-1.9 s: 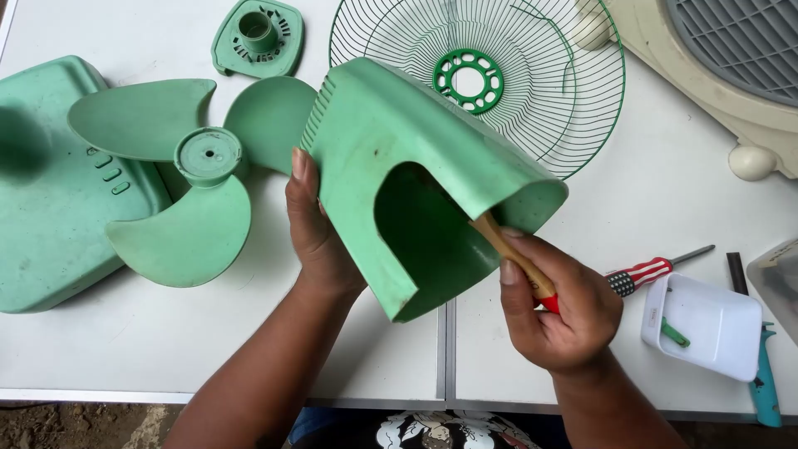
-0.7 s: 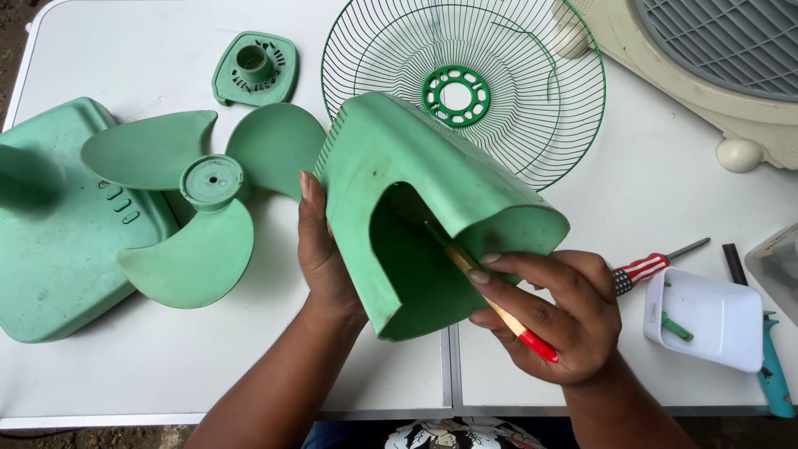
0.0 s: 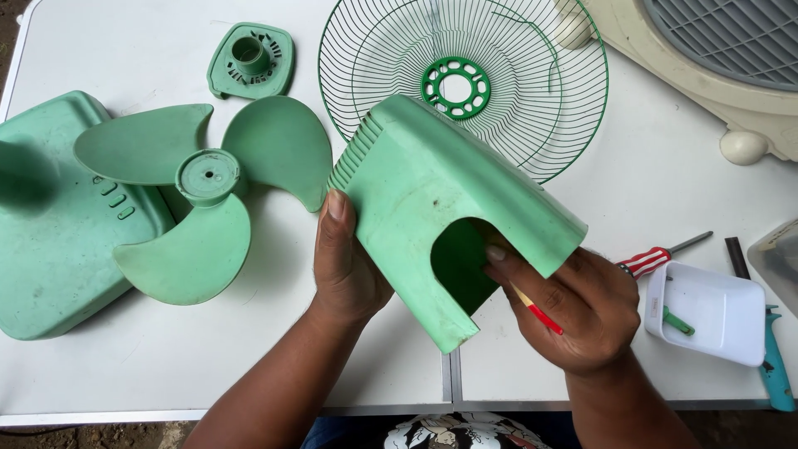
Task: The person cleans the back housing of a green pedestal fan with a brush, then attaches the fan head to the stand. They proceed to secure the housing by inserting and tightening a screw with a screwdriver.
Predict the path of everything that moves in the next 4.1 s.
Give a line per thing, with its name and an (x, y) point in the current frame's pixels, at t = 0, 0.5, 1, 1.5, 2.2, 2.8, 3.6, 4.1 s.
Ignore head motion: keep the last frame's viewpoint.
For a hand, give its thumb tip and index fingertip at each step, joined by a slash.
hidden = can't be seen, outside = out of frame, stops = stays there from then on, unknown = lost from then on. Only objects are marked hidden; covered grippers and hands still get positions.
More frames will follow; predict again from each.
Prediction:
green plastic fan motor housing: (444, 210) (453, 215) (488, 247) (460, 243) (403, 203) (402, 202) (401, 198) (387, 197)
wooden paintbrush with red tip: (520, 293) (524, 297) (524, 319) (547, 311) (520, 274) (474, 273) (469, 269) (486, 255)
left hand: (338, 195)/(378, 148) (349, 199)/(382, 157) (402, 239)/(411, 161) (351, 246)/(372, 158) (302, 218)/(301, 152) (311, 198)/(312, 154) (307, 186)/(310, 156) (283, 190)/(307, 160)
right hand: (496, 251)/(499, 254) (497, 272)/(505, 262) (508, 313)/(512, 298) (544, 325)/(549, 288) (524, 287)/(522, 261) (477, 283)/(470, 255) (471, 278)/(461, 256) (495, 270)/(484, 246)

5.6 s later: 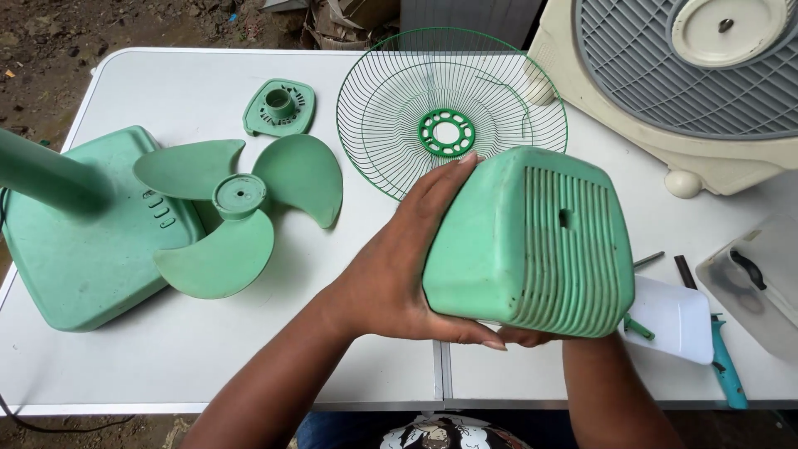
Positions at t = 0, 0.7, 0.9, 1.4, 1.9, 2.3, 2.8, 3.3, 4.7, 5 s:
green plastic fan motor housing: (530, 243) (392, 207) (396, 201) (391, 201) (394, 200) (393, 199) (388, 197) (384, 191) (382, 197) (377, 190)
wooden paintbrush with red tip: hidden (615, 266) (533, 262) (556, 279) (555, 264) (547, 287) (549, 247) (541, 255) (558, 248) (540, 269)
left hand: (490, 352)/(470, 161) (385, 223)/(394, 201) (376, 214)/(397, 199) (384, 200)/(397, 201) (386, 197)/(403, 202) (387, 199)/(403, 201) (378, 200)/(394, 198) (376, 194)/(394, 197) (375, 204)/(390, 203) (360, 199)/(383, 194)
right hand: (565, 294)/(583, 225) (719, 337)/(636, 273) (590, 288)/(534, 256) (622, 289)/(564, 274) (612, 270)/(558, 261) (582, 277)/(539, 286) (579, 252)/(554, 246) (548, 258)/(538, 248) (566, 238)/(548, 234) (550, 266)/(528, 260)

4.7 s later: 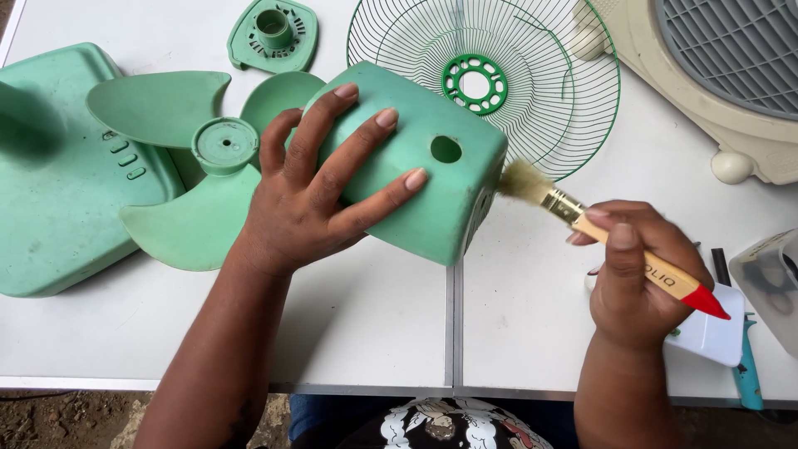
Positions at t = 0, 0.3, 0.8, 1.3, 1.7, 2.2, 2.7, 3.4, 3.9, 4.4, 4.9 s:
green plastic fan motor housing: (407, 162) (402, 152) (407, 155) (402, 155) (401, 150) (404, 142) (440, 143) (428, 139) (426, 136) (422, 132) (415, 125)
wooden paintbrush with red tip: (608, 237) (589, 262) (580, 270) (591, 235) (581, 282) (589, 247) (577, 271) (533, 306) (556, 285) (572, 274) (583, 251)
left hand: (395, 169)/(418, 171) (377, 162)/(410, 159) (391, 159)/(420, 161) (376, 165)/(412, 155) (382, 160)/(399, 159) (394, 167)/(377, 135) (451, 227)/(343, 115) (459, 225)/(322, 124) (450, 212)/(330, 130) (445, 214)/(326, 124) (435, 181)/(356, 121)
right hand: (622, 227)/(595, 218) (605, 262)/(573, 249) (604, 279)/(572, 259) (603, 227)/(579, 214) (589, 282)/(555, 264) (600, 253)/(583, 236) (588, 305)/(581, 279) (542, 336)/(524, 307) (561, 313)/(551, 284) (582, 294)/(569, 276) (593, 266)/(576, 240)

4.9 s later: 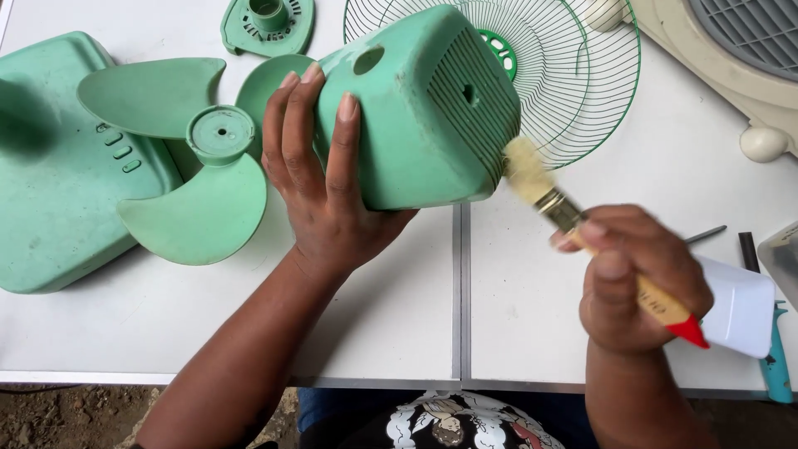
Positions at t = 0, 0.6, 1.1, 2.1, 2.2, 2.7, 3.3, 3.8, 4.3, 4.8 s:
green plastic fan motor housing: (414, 110) (418, 117) (421, 125) (438, 158) (433, 156) (435, 159) (444, 164) (439, 163) (435, 158) (433, 158)
wooden paintbrush with red tip: (598, 243) (602, 245) (620, 235) (598, 271) (624, 224) (628, 222) (583, 277) (568, 288) (585, 276) (561, 286)
left hand: (438, 170)/(348, 107) (436, 181)/(361, 99) (435, 173)/(385, 114) (430, 194)/(420, 167) (433, 192)/(426, 162) (435, 202)/(423, 170) (429, 197)/(426, 178) (435, 203)/(418, 177) (427, 198)/(405, 170) (423, 198)/(397, 168)
right hand: (610, 260)/(592, 231) (612, 260)/(587, 237) (637, 234)/(616, 220) (623, 295)/(599, 274) (645, 235)/(624, 214) (650, 240)/(634, 214) (606, 314)/(583, 289) (592, 321)/(566, 297) (598, 307)/(579, 284) (571, 320)/(554, 296)

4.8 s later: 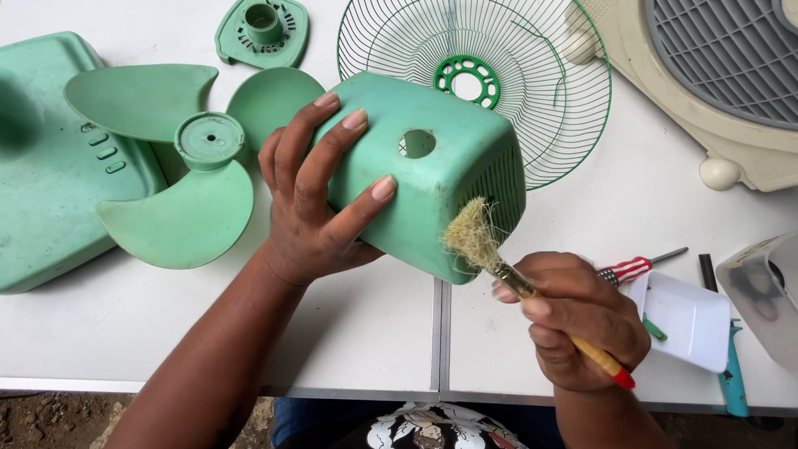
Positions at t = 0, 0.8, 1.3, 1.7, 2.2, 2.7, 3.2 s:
green plastic fan motor housing: (419, 172) (406, 162) (399, 162) (392, 150) (402, 168) (389, 163) (391, 160)
wooden paintbrush with red tip: (536, 297) (555, 273) (590, 251) (566, 282) (573, 282) (579, 302) (600, 254)
left hand: (409, 210)/(385, 180) (417, 205)/(405, 169) (386, 181)/(399, 181) (374, 162)/(392, 173) (400, 185)/(410, 199) (389, 174)/(394, 180) (388, 170)/(399, 170)
right hand: (545, 329)/(530, 307) (569, 295)/(562, 262) (595, 262)/(596, 233) (561, 296)/(550, 261) (560, 286)/(551, 260) (584, 319)/(562, 284) (605, 266)/(598, 236)

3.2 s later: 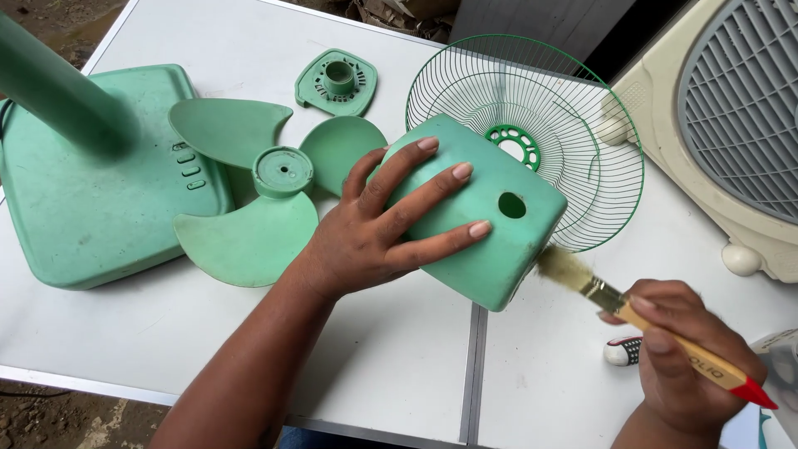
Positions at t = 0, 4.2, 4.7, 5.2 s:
green plastic fan motor housing: (471, 212) (486, 203) (436, 166) (436, 178)
wooden paintbrush with red tip: (648, 322) hidden hidden (534, 372)
left hand: (462, 220)/(483, 222) (475, 241)/(469, 182) (451, 250)/(429, 173) (379, 206)/(435, 167)

